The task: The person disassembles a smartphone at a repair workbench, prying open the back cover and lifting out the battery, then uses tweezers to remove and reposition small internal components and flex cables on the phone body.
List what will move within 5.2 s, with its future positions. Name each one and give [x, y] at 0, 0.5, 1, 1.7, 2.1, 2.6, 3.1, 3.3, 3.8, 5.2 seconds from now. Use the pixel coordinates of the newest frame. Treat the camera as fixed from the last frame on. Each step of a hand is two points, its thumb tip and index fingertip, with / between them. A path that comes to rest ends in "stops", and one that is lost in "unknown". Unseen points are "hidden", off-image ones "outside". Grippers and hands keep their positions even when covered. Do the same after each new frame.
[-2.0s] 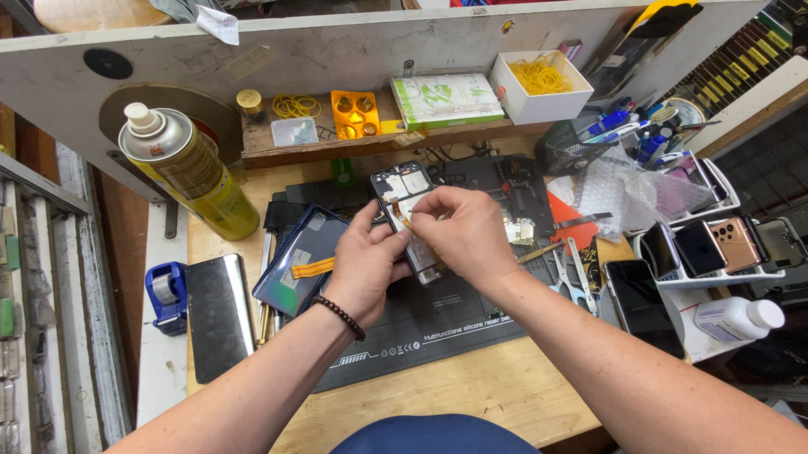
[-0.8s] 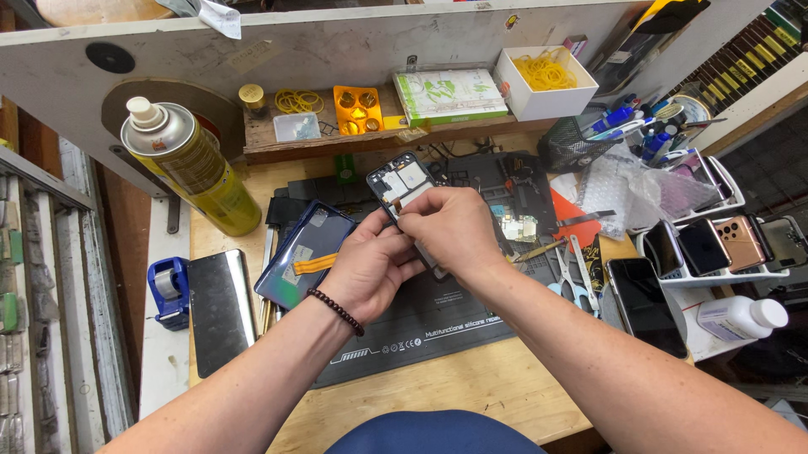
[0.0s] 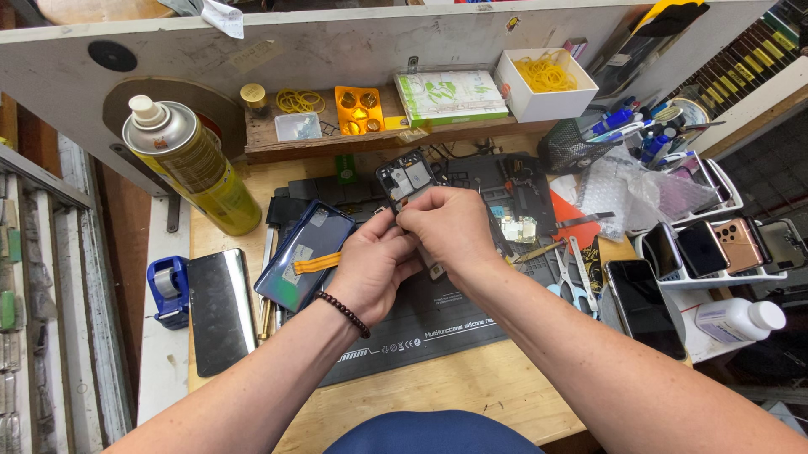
opened phone body with orange flex cable: [419, 209] [417, 212] [423, 224] [426, 234] [424, 240] [432, 240] [432, 240] [431, 241] [406, 250] [383, 268]
left hand: [417, 233]/[418, 206] [416, 236]/[422, 208] [413, 241]/[418, 210] [409, 236]/[421, 223] [398, 225]/[409, 233] [405, 218]/[422, 224] [406, 220]/[422, 228] [406, 221]/[419, 235] [385, 224]/[395, 239] [377, 239]/[377, 235]
right hand: [404, 215]/[403, 216] [411, 213]/[410, 210] [415, 219]/[412, 214] [411, 218]/[410, 213] [411, 225]/[406, 224] [421, 211]/[436, 165] [413, 218]/[420, 176] [414, 220]/[421, 182] [434, 214]/[461, 182] [415, 228]/[417, 212]

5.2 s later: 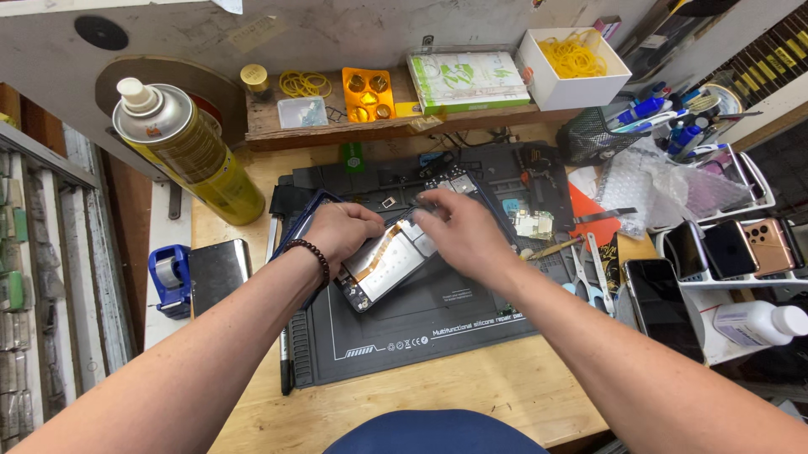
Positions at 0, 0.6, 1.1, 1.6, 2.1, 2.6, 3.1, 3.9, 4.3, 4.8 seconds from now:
right hand: [423, 221]/[426, 204] [410, 237]/[407, 225] [408, 240]/[405, 230] [407, 241]/[401, 233] [408, 242]/[405, 235] [407, 243]/[404, 233] [407, 244]/[404, 231] [409, 241]/[409, 230] [410, 235]/[413, 225] [420, 213]/[423, 206]

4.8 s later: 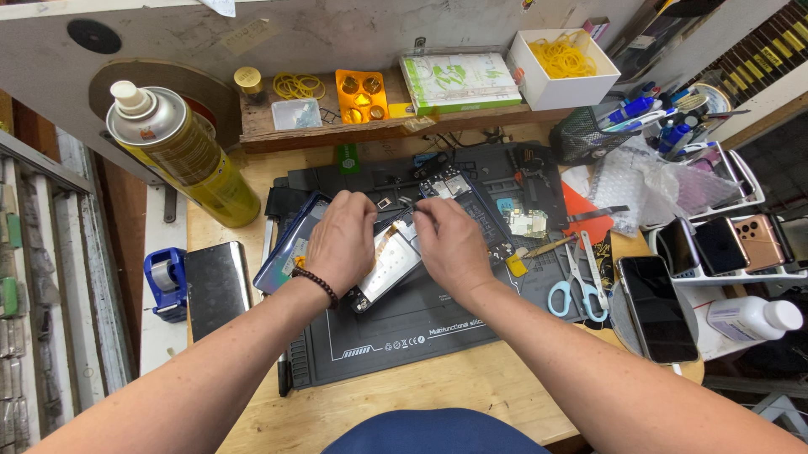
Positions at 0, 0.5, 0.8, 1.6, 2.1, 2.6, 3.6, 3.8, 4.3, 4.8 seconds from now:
black tweezers: [399, 212] [420, 191] [415, 198] [417, 200] [405, 200] [396, 210] [396, 209] [400, 201] [393, 210] [392, 213]
left hand: [372, 218]/[367, 217] [388, 206]/[391, 212] [391, 209]/[395, 214] [378, 206]/[387, 210] [372, 220]/[373, 213] [377, 234]/[375, 228] [383, 232]/[378, 230] stops
right hand: [415, 213]/[419, 206] [396, 205]/[395, 201] [398, 204]/[405, 201] [394, 210]/[397, 203] [397, 214]/[397, 203] [391, 224]/[392, 216] [391, 228]/[390, 216] [395, 221]/[398, 216] [400, 204]/[399, 194] [407, 237]/[403, 229]

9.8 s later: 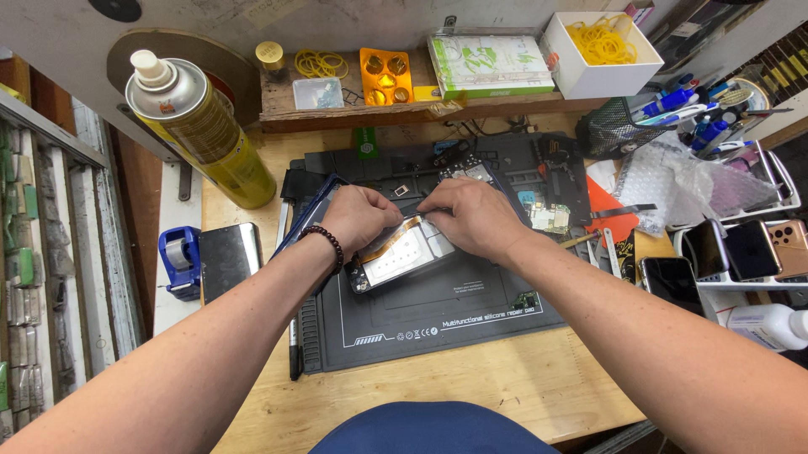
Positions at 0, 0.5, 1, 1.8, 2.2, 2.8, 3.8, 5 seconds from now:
black tweezers: [409, 199] [409, 199] [409, 199] [409, 199] [409, 199] [409, 199] [411, 199] [426, 175]
left hand: [400, 218]/[398, 219] [400, 219]/[398, 219] [402, 218]/[395, 219] [402, 219]/[396, 221] [401, 217]/[397, 221] [400, 219]/[398, 221] [394, 189]/[390, 178] [397, 184]/[405, 177]
right hand: [431, 216]/[425, 210] [430, 215]/[425, 210] [430, 216]/[425, 209] [430, 217]/[426, 210] [431, 217]/[427, 210] [430, 216]/[425, 209] [430, 202]/[425, 189] [408, 187]/[409, 181]

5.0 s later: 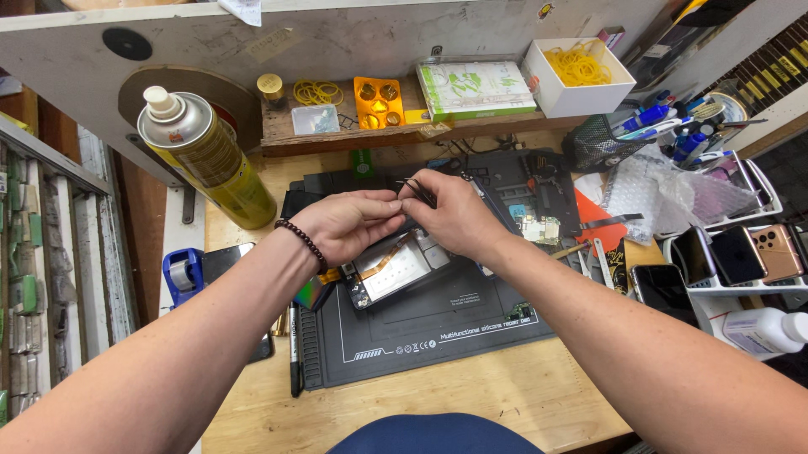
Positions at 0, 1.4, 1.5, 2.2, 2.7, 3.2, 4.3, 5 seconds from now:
black tweezers: [420, 192] [414, 213] stops
left hand: [393, 201]/[401, 194] [394, 219]/[383, 184] [394, 219]/[382, 186] [395, 220]/[385, 186] [393, 223]/[388, 186] [388, 250]/[388, 236] [392, 239]/[394, 232] [392, 233]/[395, 233]
right hand: [403, 204]/[405, 199] [429, 222]/[422, 205] [430, 220]/[421, 208] [431, 220]/[422, 214] [430, 223]/[422, 217] [441, 209]/[435, 202] [431, 224]/[425, 221] [432, 225]/[424, 221]

